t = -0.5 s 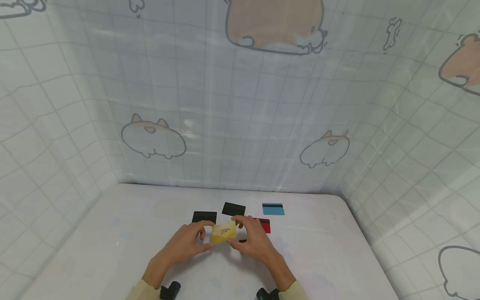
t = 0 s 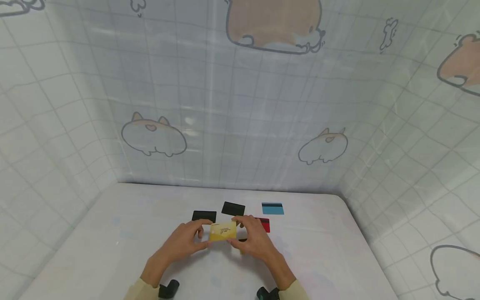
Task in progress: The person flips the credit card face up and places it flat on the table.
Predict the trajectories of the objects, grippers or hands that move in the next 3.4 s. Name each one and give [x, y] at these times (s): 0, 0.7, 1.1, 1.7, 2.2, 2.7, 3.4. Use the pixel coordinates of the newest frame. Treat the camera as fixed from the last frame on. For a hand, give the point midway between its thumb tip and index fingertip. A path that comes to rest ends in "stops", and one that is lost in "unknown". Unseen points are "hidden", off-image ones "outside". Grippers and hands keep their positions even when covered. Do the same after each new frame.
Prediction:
gold credit card: [223, 232] [220, 234] [220, 238] [217, 243] [218, 244] [218, 245] [215, 239]
left hand: [204, 237] [200, 239] [199, 243] [198, 247] [198, 248] [198, 249] [196, 241]
right hand: [222, 232] [220, 237] [219, 240] [217, 245] [217, 247] [218, 249] [215, 243]

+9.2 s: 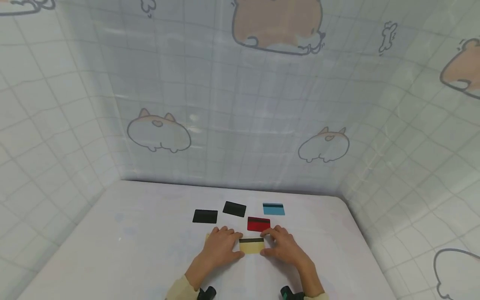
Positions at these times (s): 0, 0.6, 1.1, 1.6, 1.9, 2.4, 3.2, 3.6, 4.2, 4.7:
right hand: [254, 248] [255, 248] [253, 248] [252, 247] [252, 246] [251, 242] [248, 243] [244, 246] stops

